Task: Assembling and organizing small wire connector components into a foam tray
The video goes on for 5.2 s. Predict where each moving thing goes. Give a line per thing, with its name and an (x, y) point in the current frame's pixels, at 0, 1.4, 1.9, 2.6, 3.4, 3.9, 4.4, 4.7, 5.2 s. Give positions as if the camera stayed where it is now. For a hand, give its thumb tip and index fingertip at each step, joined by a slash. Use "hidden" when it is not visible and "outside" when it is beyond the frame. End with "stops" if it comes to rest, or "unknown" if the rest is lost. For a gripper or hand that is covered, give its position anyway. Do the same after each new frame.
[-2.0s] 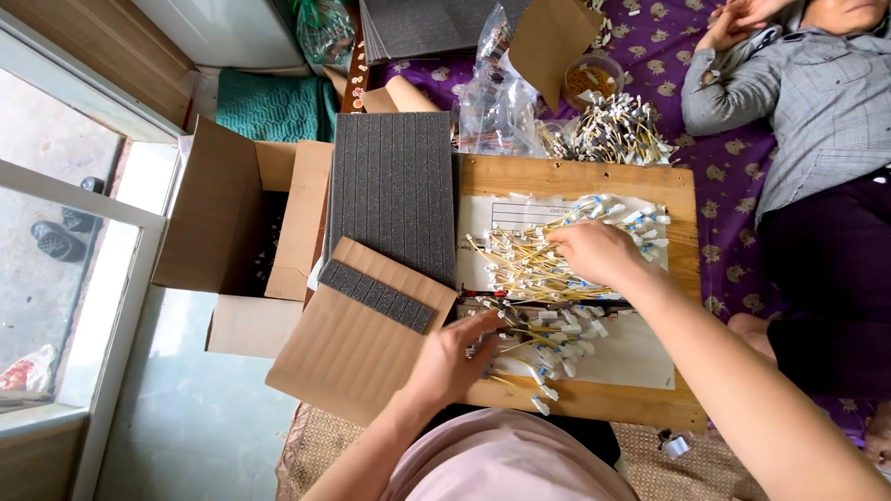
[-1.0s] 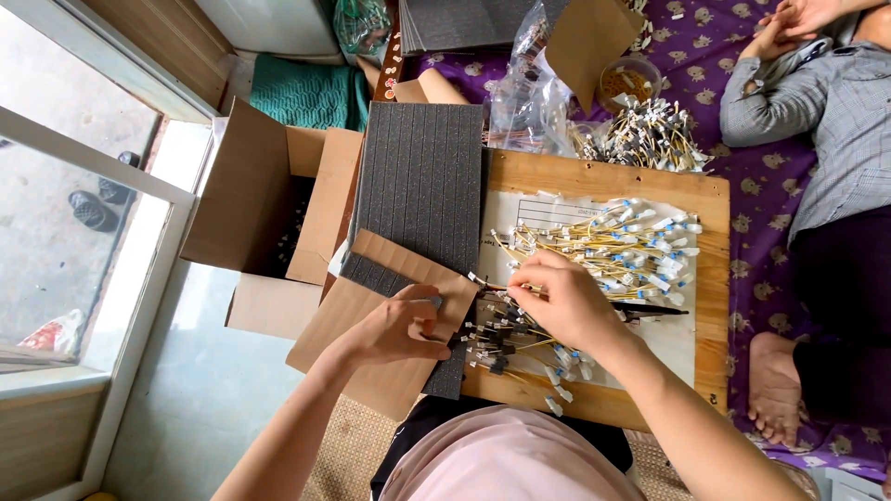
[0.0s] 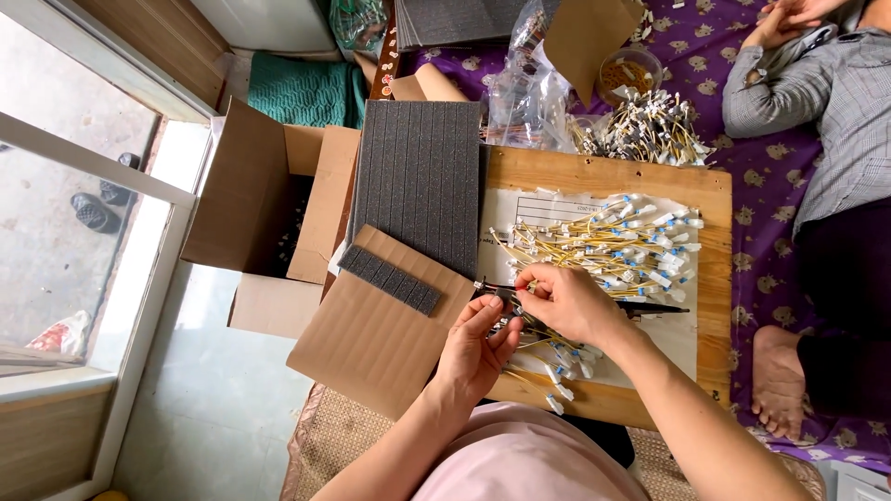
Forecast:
yellow wire with white connectors: (507, 288) (518, 323) (547, 349) hidden hidden hidden hidden hidden hidden
yellow wire with white connectors: hidden hidden hidden hidden (650, 203) (583, 219) (493, 290) (501, 290) (505, 290)
small gray foam piece: (493, 299) (504, 321) hidden hidden hidden hidden hidden hidden hidden
small gray foam piece: hidden hidden hidden hidden hidden hidden (426, 299) (463, 302) (499, 299)
left hand: (499, 301)/(494, 302) (479, 306)/(488, 277) (520, 353)/(522, 337) (509, 336)/(511, 337) (450, 313)/(467, 303) (435, 322)/(423, 313) (425, 322)/(422, 302) (460, 311)/(457, 290) (498, 308)/(490, 309)
right hand: (521, 298)/(517, 297) (518, 328)/(514, 333) (554, 340)/(542, 348) (568, 262)/(558, 269) (655, 182)/(647, 173) (570, 211)/(569, 199) (498, 290)/(493, 291) (515, 299)/(507, 288) (515, 299)/(508, 296)

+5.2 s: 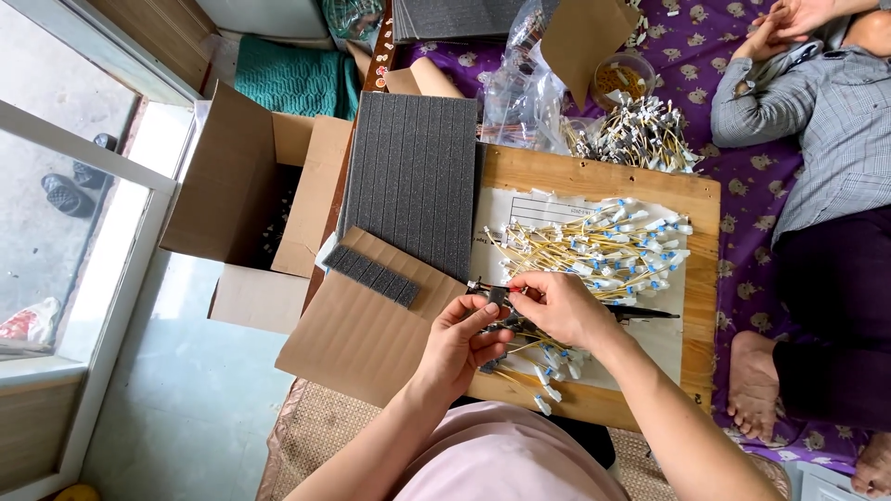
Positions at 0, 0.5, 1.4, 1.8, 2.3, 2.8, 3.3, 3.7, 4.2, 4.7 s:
yellow wire with white connectors: (501, 288) (503, 288) (504, 317) (507, 324) (508, 315) (514, 317) hidden hidden hidden hidden
yellow wire with white connectors: hidden hidden hidden hidden hidden hidden hidden hidden (573, 207) (500, 290)
small gray foam piece: (496, 296) (500, 301) (496, 330) (499, 310) (498, 318) (502, 322) hidden hidden hidden hidden
left hand: (495, 306)/(486, 306) (499, 291)/(489, 304) (497, 325)/(498, 310) (470, 284)/(496, 271) (507, 329)/(502, 287) (490, 313)/(499, 287) (514, 331)/(520, 316) (408, 300)/(416, 285) (418, 323)/(393, 316) (423, 320)/(416, 306)
right hand: (511, 297)/(504, 294) (514, 302)/(504, 293) (517, 321)/(512, 332) (519, 326)/(519, 335) (515, 317)/(513, 329) (513, 327)/(512, 333) (610, 266)/(604, 260) (585, 246)/(579, 249) (592, 224)/(582, 212) (517, 296)/(510, 289)

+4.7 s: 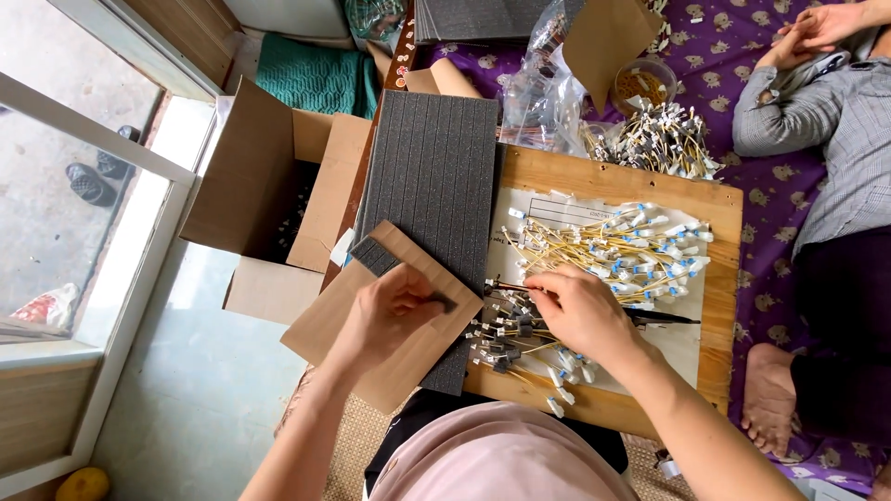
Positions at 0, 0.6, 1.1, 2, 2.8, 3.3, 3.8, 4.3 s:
yellow wire with white connectors: (518, 288) (519, 289) (521, 290) (525, 310) (538, 328) hidden hidden hidden
yellow wire with white connectors: hidden hidden hidden hidden hidden hidden (586, 215) (597, 276)
small gray foam piece: (440, 301) (511, 300) (515, 297) (520, 310) hidden hidden hidden hidden
left hand: (442, 314)/(435, 300) (505, 308)/(500, 309) (521, 288)/(510, 299) (525, 322)/(518, 286) (541, 343)/(536, 285) (478, 304)/(486, 298) (406, 303)/(424, 299) (414, 312)/(414, 303)
right hand: (536, 294)/(528, 288) (534, 303)/(525, 296) (538, 308)/(523, 293) (538, 316)/(530, 325) (539, 335)/(546, 347) (572, 243)/(571, 258) (611, 238)/(605, 233) (593, 248)/(584, 250)

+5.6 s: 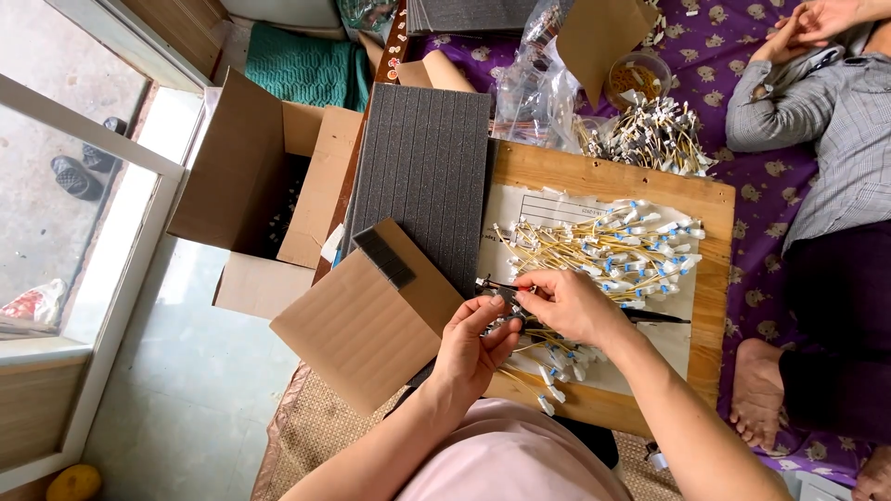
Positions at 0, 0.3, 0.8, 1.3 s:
yellow wire with white connectors: (508, 287) (508, 286) (517, 310) (519, 320)
small gray foam piece: (501, 298) (513, 301) (511, 316) (509, 311)
left hand: (501, 301)/(494, 304) (506, 291)/(510, 316) (508, 321)/(516, 292) (472, 288)/(496, 276)
right hand: (521, 298)/(510, 294) (524, 293)/(515, 290) (525, 315)/(526, 324) (526, 322)/(519, 322)

